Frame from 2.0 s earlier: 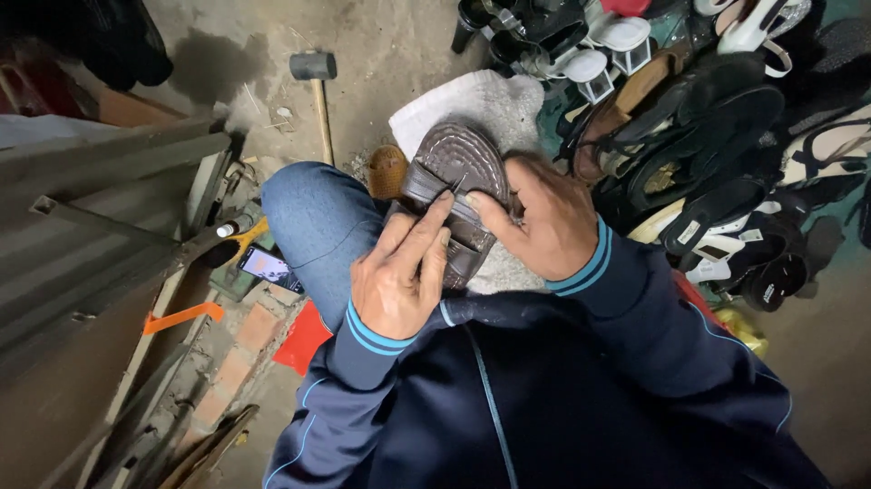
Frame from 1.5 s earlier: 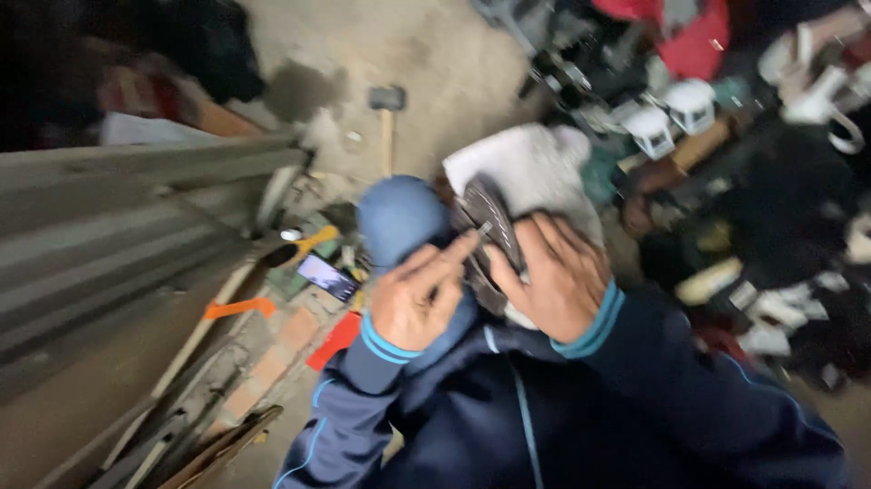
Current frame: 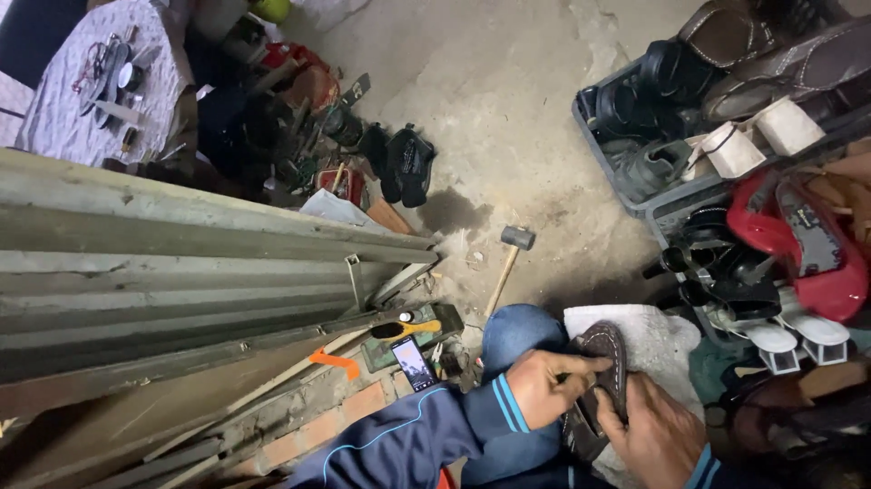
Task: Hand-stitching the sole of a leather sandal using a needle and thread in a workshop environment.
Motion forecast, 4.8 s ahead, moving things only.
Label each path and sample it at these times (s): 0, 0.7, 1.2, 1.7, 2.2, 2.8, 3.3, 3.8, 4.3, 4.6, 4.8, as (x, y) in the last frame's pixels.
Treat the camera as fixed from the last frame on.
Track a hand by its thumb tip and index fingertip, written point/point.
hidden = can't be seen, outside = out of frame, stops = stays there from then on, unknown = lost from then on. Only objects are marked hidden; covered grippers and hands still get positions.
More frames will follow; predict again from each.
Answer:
brown leather sandal: (597, 386) (582, 400) (571, 396) (574, 401) (574, 398) (576, 412) (562, 412) (574, 398) stops
stitching awl needle: hidden (574, 373) hidden hidden hidden hidden hidden (545, 380) stops
dark stitching thread: hidden (630, 371) (605, 383) hidden hidden hidden hidden (602, 368) (605, 362) stops
left hand: (580, 378)/(611, 364) (581, 378)/(559, 383) (569, 366)/(553, 372) (573, 368)/(558, 374) (573, 365)/(559, 371) (573, 376)/(536, 379) (535, 374)/(492, 389) (550, 383)/(518, 399) (545, 375)/(522, 401) stops
right hand: (601, 395)/(623, 388) (654, 386)/(662, 351) (651, 414)/(621, 406) (599, 370)/(596, 357) (607, 384)/(598, 338) (633, 381)/(561, 350) (598, 396)/(555, 370) (610, 383)/(611, 351) (607, 369)/(638, 351) stops

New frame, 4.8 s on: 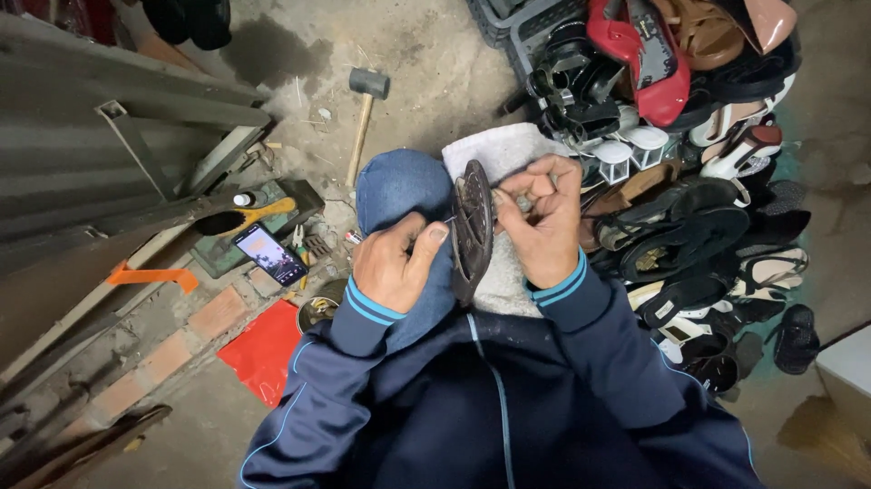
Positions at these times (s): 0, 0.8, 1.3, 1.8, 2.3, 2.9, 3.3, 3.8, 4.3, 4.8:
brown leather sandal: (471, 230) (468, 241) (460, 238) (479, 237) (497, 226) (472, 230) (483, 229) (481, 231) (486, 229) (477, 235)
stitching awl needle: (444, 221) (448, 224) (433, 229) (466, 220) (465, 234) (399, 257) (464, 235) (476, 221) (473, 235) (470, 249)
dark stitching thread: (498, 187) (503, 232) (459, 233) (418, 233) (379, 233) (433, 229) (538, 201) (513, 202) (522, 206) (530, 212)
left hand: (440, 222)/(415, 259) (436, 225)/(416, 264) (409, 224)/(426, 249) (458, 217)/(475, 204) (483, 225)/(463, 250) (398, 246)/(388, 285) (459, 229)/(442, 258) (466, 214)/(467, 197) (441, 253)/(439, 264) (292, 298)/(285, 292)
right hand: (499, 195)/(533, 171) (535, 258)/(528, 243) (449, 223)/(455, 220) (482, 216)/(483, 215) (517, 218)/(522, 168) (508, 227)/(490, 207) (601, 204)/(577, 198) (533, 226)/(520, 202) (540, 212)/(519, 203) (580, 215)/(571, 210)

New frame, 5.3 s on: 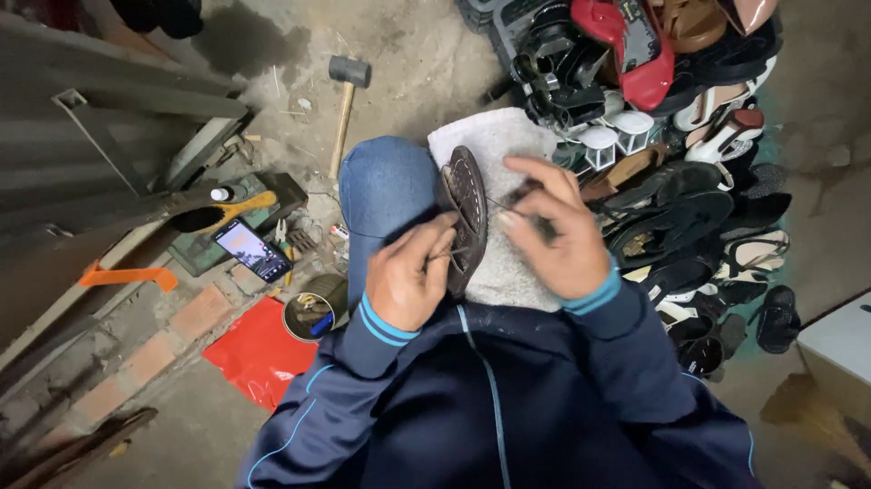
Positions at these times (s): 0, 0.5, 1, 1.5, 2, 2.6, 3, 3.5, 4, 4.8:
brown leather sandal: (465, 220) (476, 199) (483, 201) (485, 212) (485, 211) (485, 208) (485, 208) (485, 207) (481, 207) (474, 205)
stitching awl needle: (453, 253) (476, 260) (490, 243) (482, 213) (495, 209) (494, 203) (495, 203) (495, 205) hidden hidden
dark stitching thread: (494, 205) (386, 230) (386, 230) (386, 230) (386, 230) (386, 230) (386, 230) (386, 230) hidden hidden
left hand: (450, 234)/(460, 221) (474, 237)/(483, 215) (483, 229)/(490, 213) (465, 253)/(475, 223) (474, 246)/(492, 220) (467, 241)/(487, 217) (467, 238)/(488, 216) (466, 240)/(488, 217) (452, 234)/(486, 210) (447, 228)/(482, 194)
right hand: (506, 214)/(512, 220) (490, 243)/(516, 230) (512, 227)/(536, 259) (520, 223)/(534, 240) (521, 214)/(535, 241) (519, 218)/(526, 235) (517, 214)/(522, 230) (516, 217)/(524, 232) (482, 225)/(508, 241) (477, 225)/(505, 231)

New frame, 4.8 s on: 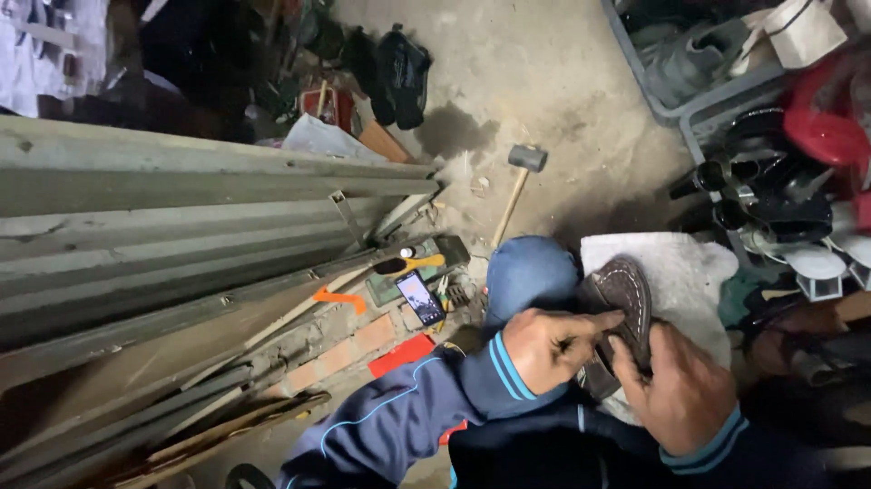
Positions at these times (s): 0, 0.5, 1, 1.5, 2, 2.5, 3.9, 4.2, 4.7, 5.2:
brown leather sandal: (614, 321) (613, 319) (613, 328) (591, 339) (590, 338) (590, 338) (592, 346) (589, 351) (593, 335) (574, 347)
left hand: (578, 338)/(622, 315) (592, 339)/(621, 309) (585, 331)/(600, 343) (580, 333)/(578, 318) (587, 313)/(567, 321) (592, 311)/(574, 316) (589, 313)/(546, 322) (536, 318)/(487, 336) (549, 321)/(515, 350) (538, 330)/(519, 358)
right hand: (617, 338)/(649, 353) (615, 333)/(649, 346) (617, 336)/(643, 339) (708, 327)/(699, 327) (636, 348)/(634, 339) (631, 314)/(624, 292) (642, 329)/(587, 289) (627, 338)/(571, 299) (651, 407)/(615, 389) (573, 349)/(560, 326)

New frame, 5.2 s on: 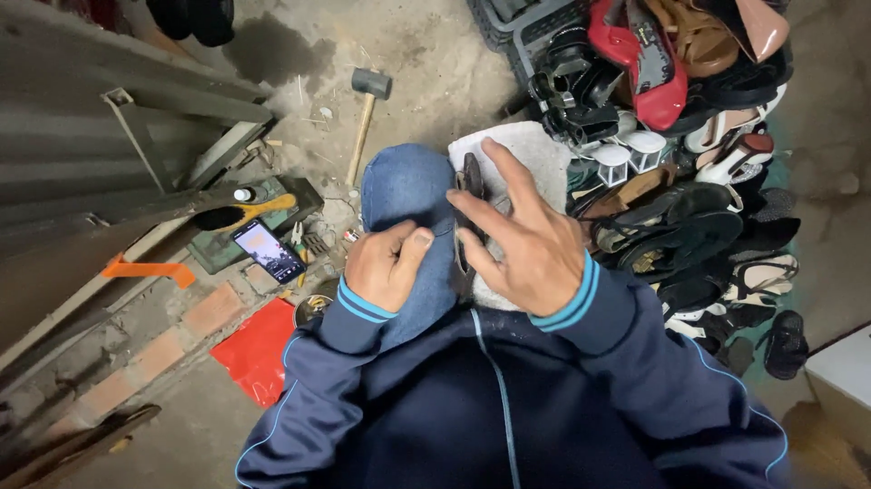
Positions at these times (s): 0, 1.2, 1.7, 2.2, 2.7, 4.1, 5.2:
brown leather sandal: (468, 224) (498, 218) (489, 220) (492, 224) (495, 224) (487, 217) (506, 208)
stitching awl needle: hidden (469, 226) (457, 228) (444, 230) (487, 222) (486, 266) (516, 262)
dark stitching thread: (442, 235) (379, 230) (461, 217) (537, 206) (536, 216) (395, 236) (395, 236)
left hand: (424, 227)/(405, 265) (473, 215)/(463, 248) (458, 214)/(446, 237) (471, 216)/(457, 213) (472, 213)/(483, 197) (486, 244)/(492, 233) (509, 241)/(521, 225)
right hand: (467, 228)/(452, 206) (522, 210)/(540, 166) (501, 212)/(532, 236) (552, 207)/(558, 221) (561, 216)/(564, 229) (521, 221)/(514, 219) (514, 254)/(550, 251)

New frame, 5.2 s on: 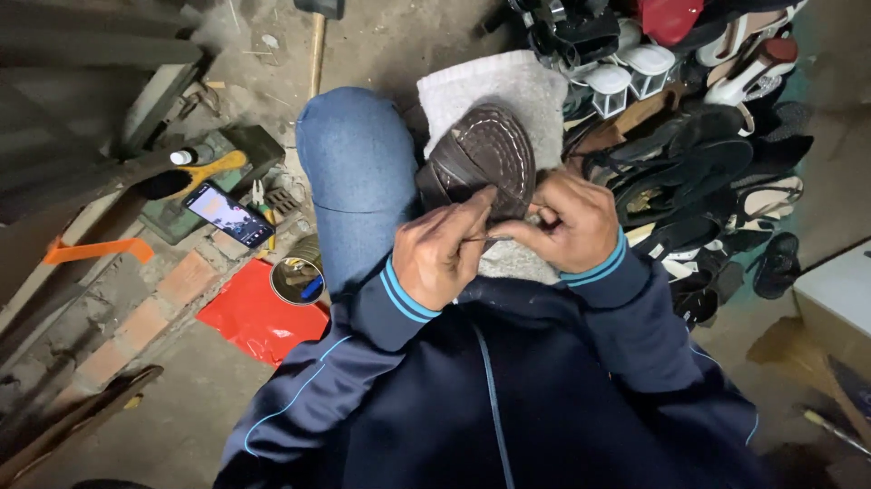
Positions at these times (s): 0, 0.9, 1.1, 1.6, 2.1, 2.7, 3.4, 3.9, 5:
brown leather sandal: (479, 171) (477, 186) (475, 185) (478, 181) (474, 171) (468, 175) (451, 201) stops
stitching awl needle: (493, 239) (480, 199) (482, 199) (479, 191) hidden hidden (431, 204) (427, 191) (363, 198)
dark stitching thread: (357, 212) (357, 212) (357, 212) hidden hidden hidden (510, 176) (488, 196) (404, 206)
left hand: (483, 214)/(497, 194) (448, 246)/(468, 217) (455, 243)/(471, 218) (442, 228)/(469, 207) (450, 217)/(493, 190) (449, 218)/(477, 178) (438, 218)/(417, 203) (414, 206)/(411, 212) (391, 208)/(328, 214)
right hand: (492, 226)/(533, 218) (503, 208)/(524, 225) (501, 209)/(522, 223) (486, 211)/(515, 226) (478, 208)/(504, 221) (476, 212)/(503, 210) (561, 157)/(574, 160) (525, 228)/(507, 225) (485, 202)/(477, 152)

